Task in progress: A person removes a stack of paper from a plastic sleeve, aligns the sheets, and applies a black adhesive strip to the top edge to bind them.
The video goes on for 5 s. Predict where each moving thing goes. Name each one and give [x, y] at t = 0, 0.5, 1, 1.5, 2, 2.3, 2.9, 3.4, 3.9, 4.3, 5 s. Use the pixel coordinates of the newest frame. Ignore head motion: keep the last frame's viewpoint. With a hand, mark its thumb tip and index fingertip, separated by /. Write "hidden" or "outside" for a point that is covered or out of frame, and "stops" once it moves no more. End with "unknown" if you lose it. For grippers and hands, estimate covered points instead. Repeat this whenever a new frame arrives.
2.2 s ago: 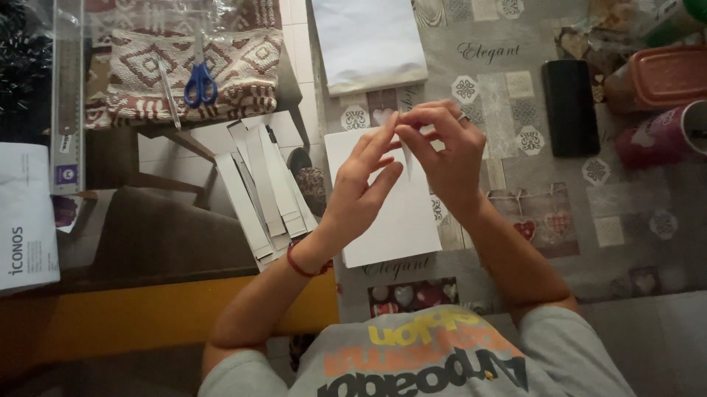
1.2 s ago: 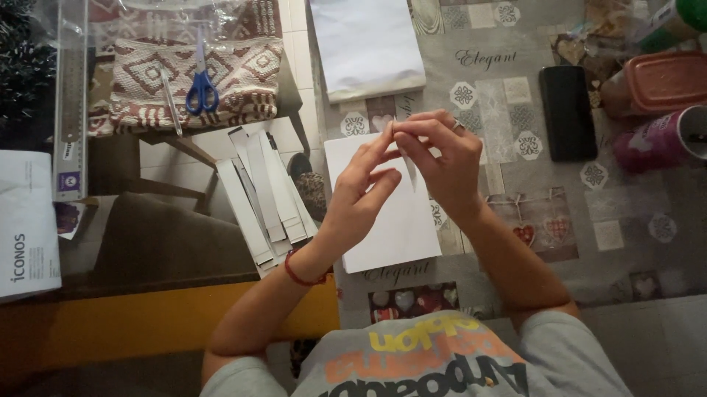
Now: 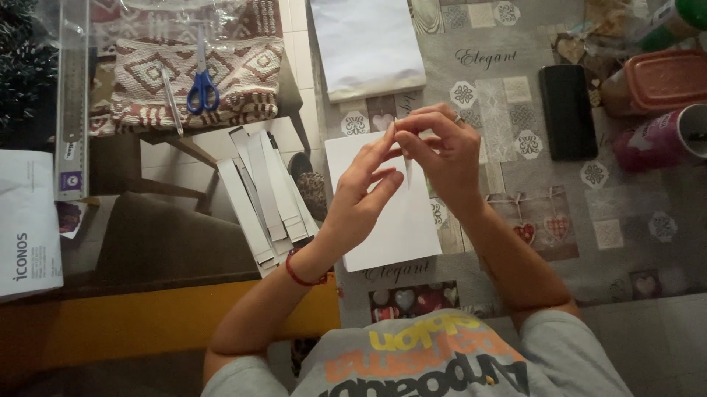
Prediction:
black adhesive strip: [405, 158] [406, 158] [403, 157] [402, 158] [403, 156] [401, 156] [396, 151] [400, 145] [393, 148] [382, 147] [358, 116]
white backing paper strip: [408, 167] [409, 167] [406, 166] [405, 165] [404, 164] [402, 162] [397, 155] [401, 150] [394, 152] [392, 147] [463, 112]
left hand: [402, 176]/[394, 125] [402, 176]/[395, 126] [404, 177]/[393, 125] [405, 178]/[393, 126] [401, 175]/[395, 127] [396, 170]/[392, 126] [397, 171]/[391, 123] [402, 174]/[398, 130] [391, 161]/[390, 143] [373, 149]/[379, 143] [306, 118]/[314, 120]
right hand: [398, 134]/[399, 122] [403, 130]/[400, 121] [401, 131]/[399, 122] [400, 132]/[399, 123] [405, 127]/[402, 123] [402, 131]/[398, 121] [400, 133]/[396, 123] [401, 135]/[402, 131] [395, 148]/[396, 151] [400, 145]/[395, 148] [507, 117]/[504, 117]

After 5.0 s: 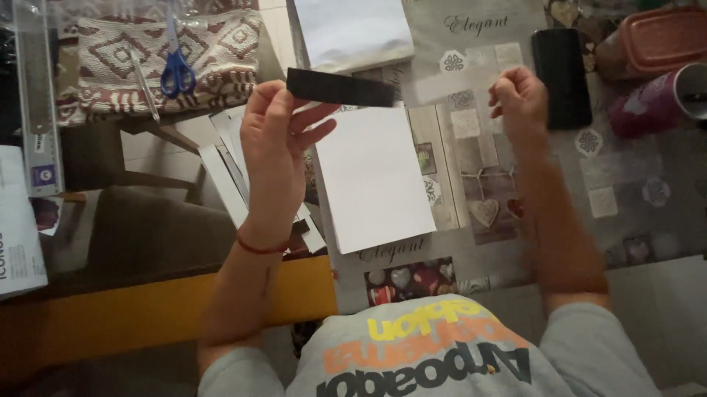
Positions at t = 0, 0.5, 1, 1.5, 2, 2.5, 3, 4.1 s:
black adhesive strip: [340, 89] [341, 103] [372, 114] [388, 126] [374, 128] [371, 144] [365, 127] [361, 124]
left hand: [284, 94]/[294, 96] [312, 108]/[318, 115] [325, 127]/[326, 135] [330, 126]/[331, 122] [330, 138]/[327, 139] [322, 145]/[323, 135] [316, 126]/[309, 113] [311, 121]/[307, 111]
right hand: [499, 86]/[496, 87] [449, 97]/[442, 81] [411, 114]/[422, 112] [425, 125]/[423, 118] [417, 126]/[413, 122] [419, 126]/[411, 120] [406, 109]/[402, 110] [400, 105]/[394, 104]

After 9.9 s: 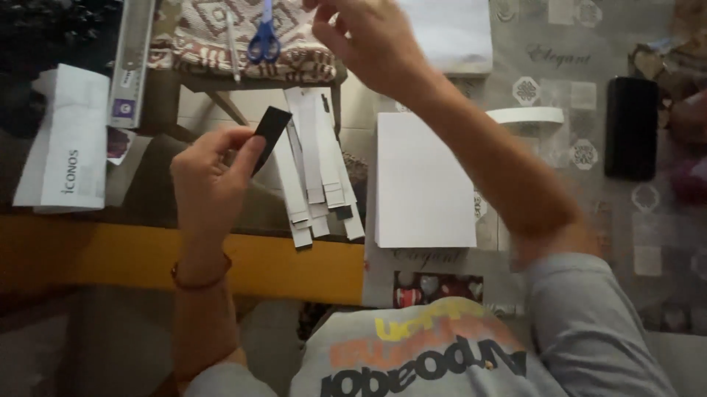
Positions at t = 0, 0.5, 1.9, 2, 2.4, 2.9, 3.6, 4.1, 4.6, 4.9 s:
black adhesive strip: [266, 138] [258, 149] [522, 117] [522, 116] [517, 118] [516, 119] [519, 119] [500, 112] [470, 128] [453, 135]
blue-handled scissors: [265, 29] [271, 22] [589, 162] [593, 158] [594, 154] [601, 154] [611, 155] [602, 142] [597, 129] [597, 129]
left hand: [258, 140]/[257, 138] [250, 152]/[251, 145] [550, 102]/[535, 110] [550, 103]/[536, 110] [545, 106]/[530, 114] [546, 108]/[532, 115] [551, 109]/[533, 115] [529, 96]/[515, 105] [501, 105]/[465, 126] [480, 123]/[466, 136]
right hand: [316, 20]/[311, 11] [258, 47]/[274, 50] [558, 191]/[534, 174] [559, 186]/[537, 172] [552, 183]/[537, 169] [552, 182]/[537, 168] [544, 180]/[542, 175] [542, 169]/[563, 163] [535, 131]/[537, 119] [495, 121]/[498, 121]

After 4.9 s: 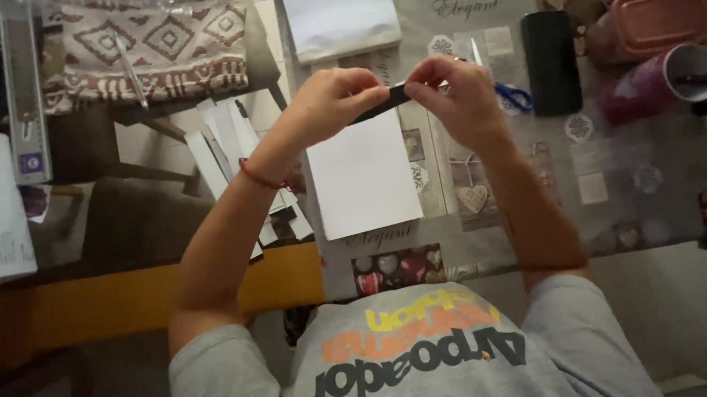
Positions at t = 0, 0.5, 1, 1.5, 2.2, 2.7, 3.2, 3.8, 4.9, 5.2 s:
black adhesive strip: [369, 110] [360, 89] [353, 105] [347, 111] stops
left hand: [387, 92]/[381, 108] [312, 100]/[315, 92] [306, 113]/[309, 109] [304, 107]/[302, 113] [303, 113]/[297, 97] [303, 112]/[297, 99] stops
right hand: [407, 86]/[410, 86] [419, 63]/[422, 69] [404, 85]/[405, 88] [393, 92]/[396, 96] [393, 97]/[399, 101] stops

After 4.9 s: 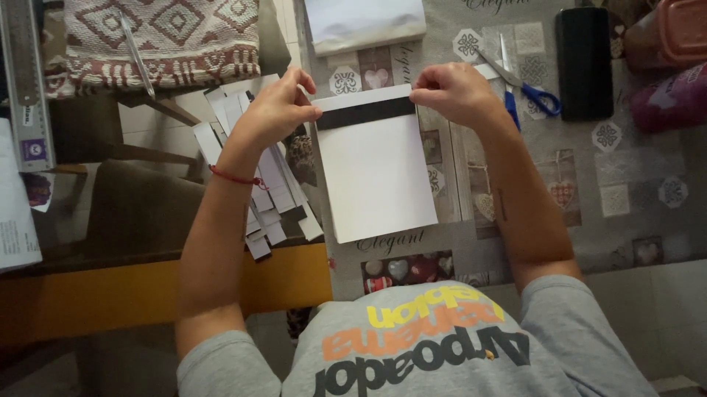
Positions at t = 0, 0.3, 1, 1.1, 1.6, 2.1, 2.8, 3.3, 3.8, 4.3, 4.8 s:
left hand: [317, 111]/[313, 97] [318, 113]/[313, 98] [319, 115]/[316, 102] [320, 115]/[316, 102] [319, 115]/[315, 102] [320, 117]/[315, 103] [320, 116]/[315, 104] [320, 116]/[315, 102] [321, 116]/[313, 102] [314, 112]/[308, 98] [361, 168]/[352, 124]
right hand: [412, 96]/[418, 103] [412, 97]/[417, 102] [413, 98]/[420, 105] [414, 99]/[420, 106] [414, 99]/[419, 105] [413, 100]/[419, 107] [413, 100]/[418, 107] [413, 100]/[421, 108] [412, 101]/[417, 106] [425, 98]/[435, 95] [336, 194]/[345, 124]

